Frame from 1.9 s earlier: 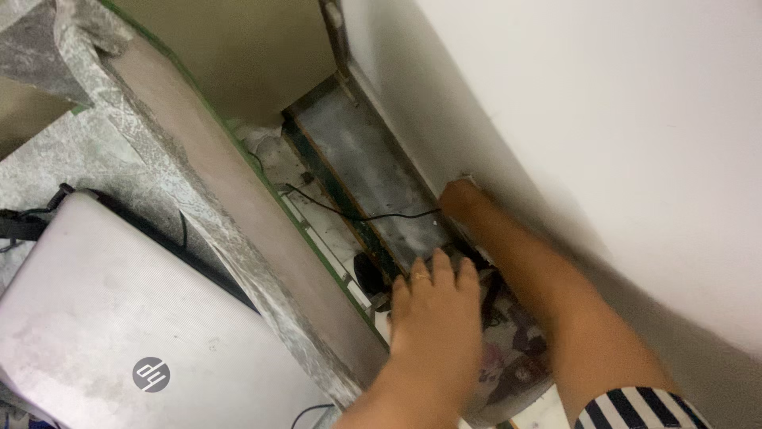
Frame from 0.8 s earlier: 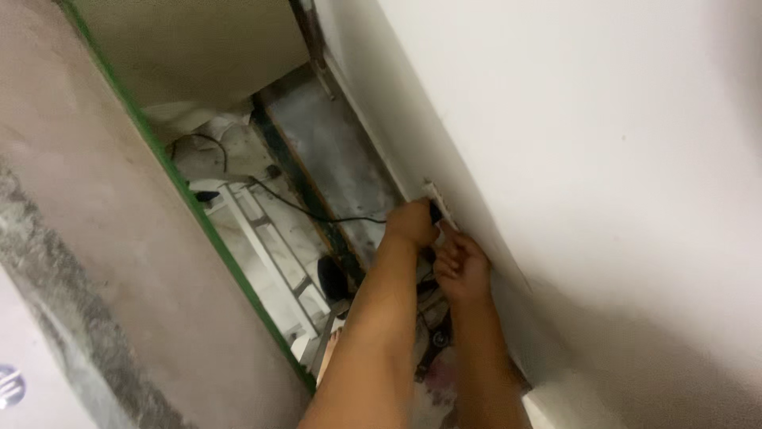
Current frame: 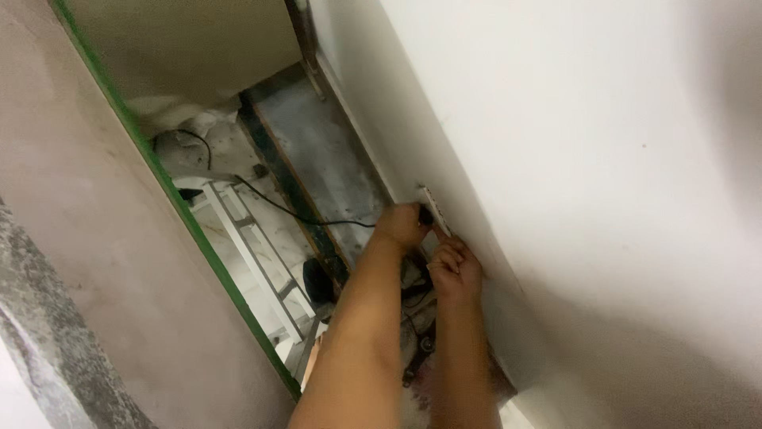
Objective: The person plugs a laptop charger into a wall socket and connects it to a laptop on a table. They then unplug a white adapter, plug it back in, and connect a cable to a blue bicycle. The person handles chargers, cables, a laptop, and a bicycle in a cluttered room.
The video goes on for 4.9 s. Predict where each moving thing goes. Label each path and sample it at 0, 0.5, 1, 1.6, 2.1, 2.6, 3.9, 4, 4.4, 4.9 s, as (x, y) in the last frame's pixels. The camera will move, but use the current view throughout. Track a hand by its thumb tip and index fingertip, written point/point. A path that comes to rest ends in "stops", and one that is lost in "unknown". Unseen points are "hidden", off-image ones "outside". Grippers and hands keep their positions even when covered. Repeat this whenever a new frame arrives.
black power cord with three-pin plug: (424, 214) (421, 216) (352, 235) hidden hidden hidden hidden hidden (421, 208) (421, 208)
silver HP laptop: (14, 393) (14, 393) (14, 393) (14, 393) (14, 393) (14, 393) outside outside outside outside
left hand: (427, 229)/(417, 220) (428, 229)/(416, 222) (424, 233)/(414, 225) (437, 266)/(435, 248) outside outside outside outside outside outside
right hand: (466, 238)/(438, 226) (462, 239)/(436, 227) (462, 247)/(440, 236) (545, 423)/(524, 370) outside outside outside outside outside/(20, 385) outside

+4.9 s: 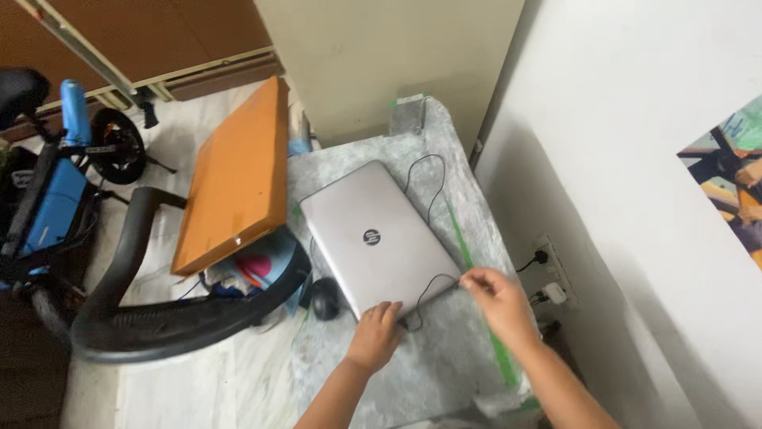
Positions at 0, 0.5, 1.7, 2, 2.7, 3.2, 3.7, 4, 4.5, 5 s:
thin black laptop charger cable with strap: (402, 319) (364, 337) hidden hidden hidden hidden hidden hidden hidden hidden
left hand: (399, 333)/(397, 301) (389, 366)/(396, 346) (547, 202)/(568, 200) (533, 211)/(539, 209) (544, 252)/(542, 244) (533, 247)/(533, 239) (540, 261)/(540, 247) (518, 255)/(532, 260) (529, 252)/(538, 239) (528, 250)/(540, 239)
right hand: (466, 283)/(463, 277) (501, 377)/(501, 363) (540, 250)/(541, 256) (537, 246)/(542, 258) (526, 246)/(532, 255) (537, 244)/(546, 251) (542, 243)/(549, 248) (533, 244)/(542, 253) (537, 243)/(539, 252) (528, 246)/(538, 259)

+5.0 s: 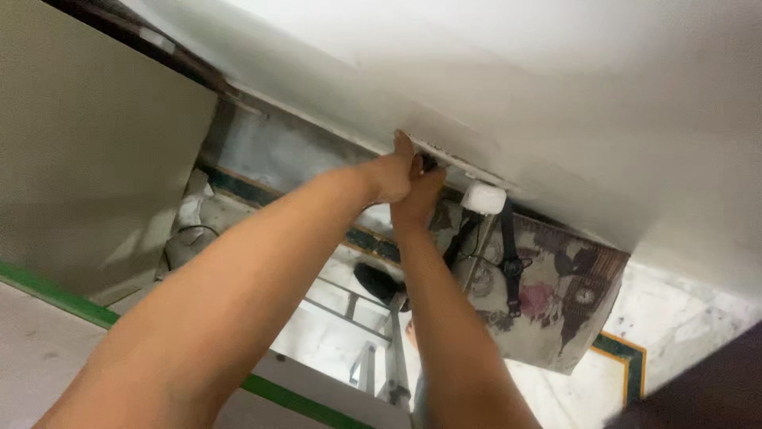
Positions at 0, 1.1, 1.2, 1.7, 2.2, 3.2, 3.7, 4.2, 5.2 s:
black power cord with three-pin plug: (427, 162) (427, 158) (426, 157) (432, 162) (429, 166) (392, 240) (465, 372) hidden outside
left hand: (406, 172)/(405, 132) (417, 173)/(410, 127) (410, 173)/(403, 127) (405, 174)/(402, 133) (403, 175)/(404, 132) (410, 190)/(413, 144) (395, 317)/(433, 261) unknown
right hand: (401, 165)/(428, 162) (404, 147)/(434, 146) (408, 152)/(434, 155) (417, 156)/(429, 163) (415, 154)/(428, 162) (383, 245)/(398, 244) (442, 358)/(452, 319) unknown

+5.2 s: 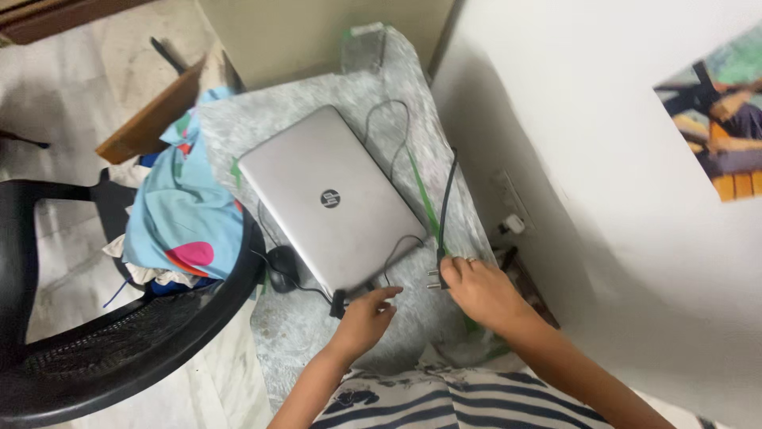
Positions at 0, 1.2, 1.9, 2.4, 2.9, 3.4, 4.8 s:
black power cord with three-pin plug: (443, 272) (438, 300) (435, 330) (469, 280) stops
left hand: (393, 309)/(398, 289) (440, 340)/(446, 329) (463, 307)/(477, 292) (520, 197)/(539, 191) (508, 188)/(512, 185) (495, 186)/(493, 183) (474, 207)/(486, 204)
right hand: (453, 288)/(450, 263) (488, 378)/(488, 364) (519, 339)/(512, 322) (536, 279)/(532, 273) (519, 209)/(512, 210) (504, 227)/(501, 226) (527, 212)/(520, 203)

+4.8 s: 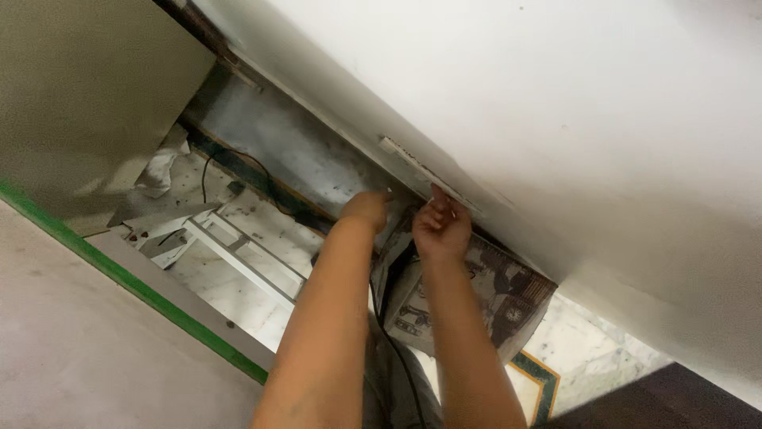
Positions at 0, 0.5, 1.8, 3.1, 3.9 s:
white USB power adapter: hidden (444, 208) (440, 208) (440, 262) (576, 360)
white rounded earbuds case: hidden hidden (396, 219) (407, 235) (557, 417)
left hand: (373, 216)/(392, 194) (379, 215)/(391, 195) (396, 228)/(393, 208) (399, 239)/(407, 204) (591, 426)/(559, 354)
right hand: (456, 200)/(439, 186) (423, 207)/(442, 214) (446, 210)/(445, 209) (448, 269)/(442, 256) (599, 394)/(587, 357)

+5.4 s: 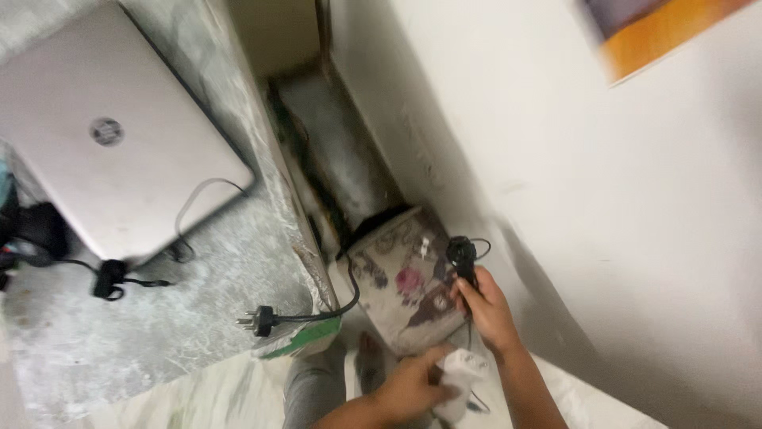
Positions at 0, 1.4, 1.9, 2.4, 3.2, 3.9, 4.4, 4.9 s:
white USB power adapter: (466, 367) (75, 285) (76, 269) (64, 271) (49, 264) (94, 262) (68, 233) (50, 233)
white rounded earbuds case: (450, 405) (82, 322) (54, 320) (113, 351) outside stops
black smartwatch with charging cable: (461, 253) (49, 325) outside stops
left hand: (452, 394)/(453, 352) (82, 312)/(86, 279) (65, 288)/(90, 261) (54, 281)/(82, 281) (38, 269)/(64, 271) (86, 261)/(102, 273) (52, 242)/(73, 244) (37, 242)/(62, 232)
right hand: (460, 283)/(456, 281) (208, 292)/(202, 272) (78, 346)/(90, 284) (141, 332)/(137, 331) outside (44, 296)/(49, 298) (122, 297)/(123, 286) (65, 249)/(88, 239)

